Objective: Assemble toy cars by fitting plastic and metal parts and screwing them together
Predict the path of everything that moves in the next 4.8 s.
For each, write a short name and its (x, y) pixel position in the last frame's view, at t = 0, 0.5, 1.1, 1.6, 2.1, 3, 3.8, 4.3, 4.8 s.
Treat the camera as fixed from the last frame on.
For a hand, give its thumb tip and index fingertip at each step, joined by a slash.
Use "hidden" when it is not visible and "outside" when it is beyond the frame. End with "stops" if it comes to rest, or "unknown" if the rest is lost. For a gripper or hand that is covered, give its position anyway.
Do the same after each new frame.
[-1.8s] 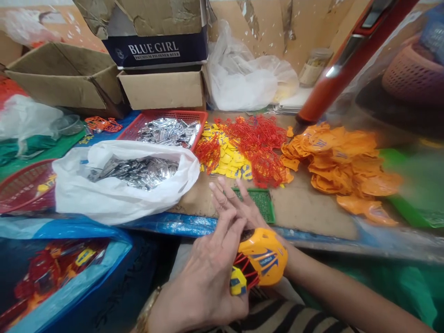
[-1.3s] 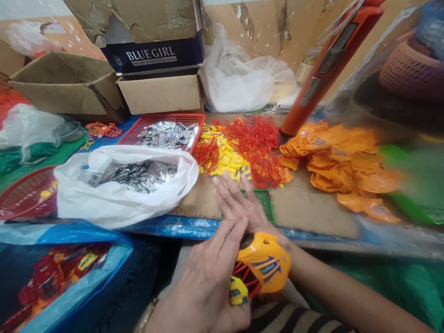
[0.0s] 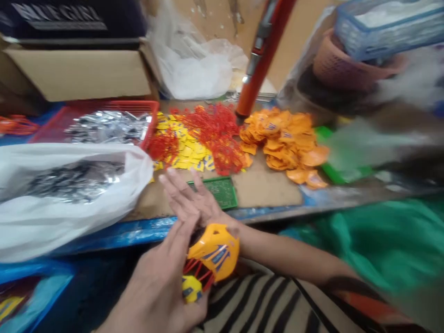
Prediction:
orange and red toy car: (208, 263) (213, 253) (201, 248) (202, 253) (219, 274) (206, 270) (204, 278) (205, 277) (204, 270)
left hand: (198, 274)/(204, 217) (207, 260)/(210, 214) (195, 259)/(200, 204) (197, 263)/(206, 207) (208, 284)/(215, 220) (196, 283)/(202, 214) (197, 295)/(198, 217) (195, 294)/(202, 217) (192, 301)/(207, 220)
right hand: (180, 205)/(165, 191) (189, 201)/(175, 183) (179, 202)/(167, 184) (173, 206)/(164, 190) (178, 202)/(166, 189) (168, 214)/(160, 200) (169, 213)/(156, 203) (168, 211)/(153, 198) (167, 215)/(150, 202)

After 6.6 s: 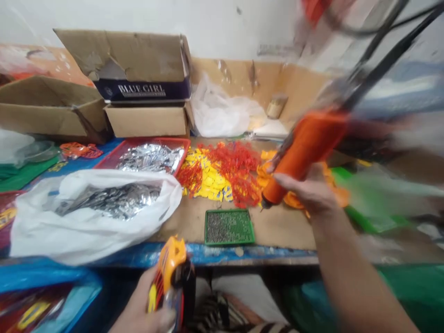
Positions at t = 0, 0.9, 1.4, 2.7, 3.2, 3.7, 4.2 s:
orange and red toy car: (173, 287) (203, 312) (203, 308) (201, 308) (198, 296) (200, 296) (202, 297)
orange electric screwdriver: hidden (255, 186) (254, 185) (264, 188) (221, 259) hidden hidden
left hand: (172, 297)/(180, 255) (208, 325)/(208, 284) (209, 319)/(209, 281) (204, 306)/(199, 271) (205, 291)/(204, 273) unknown

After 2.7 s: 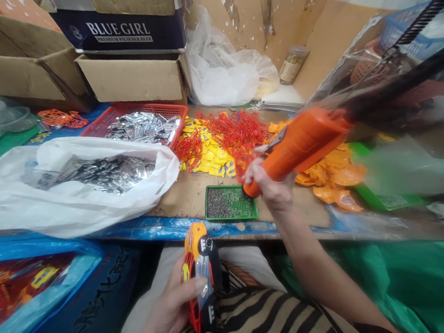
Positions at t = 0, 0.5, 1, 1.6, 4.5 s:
orange and red toy car: (201, 276) (198, 267) (199, 268) (201, 269) (208, 249)
orange electric screwdriver: (297, 150) (300, 205) hidden hidden (341, 163)
left hand: (203, 276)/(199, 243) (204, 264)/(204, 246) unknown
right hand: (250, 164)/(253, 162) (286, 185)/(296, 187) unknown

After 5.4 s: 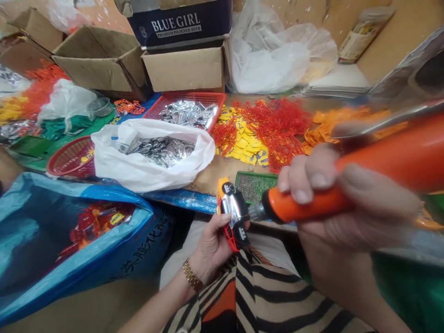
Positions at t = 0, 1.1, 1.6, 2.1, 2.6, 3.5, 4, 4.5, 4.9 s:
orange and red toy car: (233, 216) (233, 217) (231, 213) (230, 211) (229, 207) (233, 215) (236, 219) stops
orange electric screwdriver: (364, 176) (368, 172) (367, 176) (370, 178) (370, 177) (388, 175) (392, 173) (396, 174) (389, 169)
left hand: (232, 216)/(235, 203) (234, 218)/(234, 205) (231, 226)/(229, 192) (232, 229)/(232, 193) (235, 233)/(237, 188) (235, 230)/(232, 191) (237, 227)/(237, 196) (241, 219)/(242, 205) (239, 217)/(242, 204)
right hand: (350, 169)/(342, 188) (333, 169)/(357, 159) (309, 181)/(341, 137) (302, 183)/(332, 132) (312, 173)/(331, 131) (344, 181)/(362, 148) (347, 180)/(365, 147) (344, 180)/(369, 146) (332, 177)/(348, 176)

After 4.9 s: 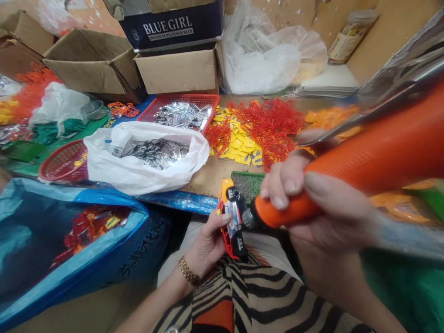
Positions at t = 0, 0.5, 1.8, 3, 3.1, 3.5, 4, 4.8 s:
orange electric screwdriver: (354, 168) (349, 171) (363, 178) stops
left hand: (232, 216)/(235, 204) (233, 217)/(235, 205) (231, 216)/(246, 209) (229, 214)/(252, 227) (229, 214)/(252, 226) (229, 216)/(246, 219) (229, 216)/(249, 225) (229, 215)/(249, 227)
right hand: (306, 177)/(321, 175) (301, 179)/(319, 151) (325, 182)/(312, 200) (290, 180)/(304, 173) (286, 183)/(311, 169) (281, 181)/(308, 182) (284, 183)/(309, 197) (292, 184)/(308, 194)

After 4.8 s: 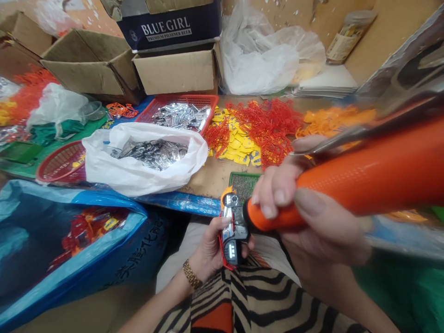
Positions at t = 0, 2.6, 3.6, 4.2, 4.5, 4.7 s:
orange electric screwdriver: (354, 181) (358, 200) (346, 165) (355, 157) (350, 160) (350, 159)
left hand: (228, 216)/(248, 228) (236, 212)/(234, 203) (226, 215)/(226, 205) (228, 219)/(227, 206) stops
right hand: (287, 187)/(303, 198) (290, 200)/(319, 169) (281, 182)/(299, 181) (289, 172)/(305, 141) (290, 174)/(309, 143) (286, 174)/(302, 150)

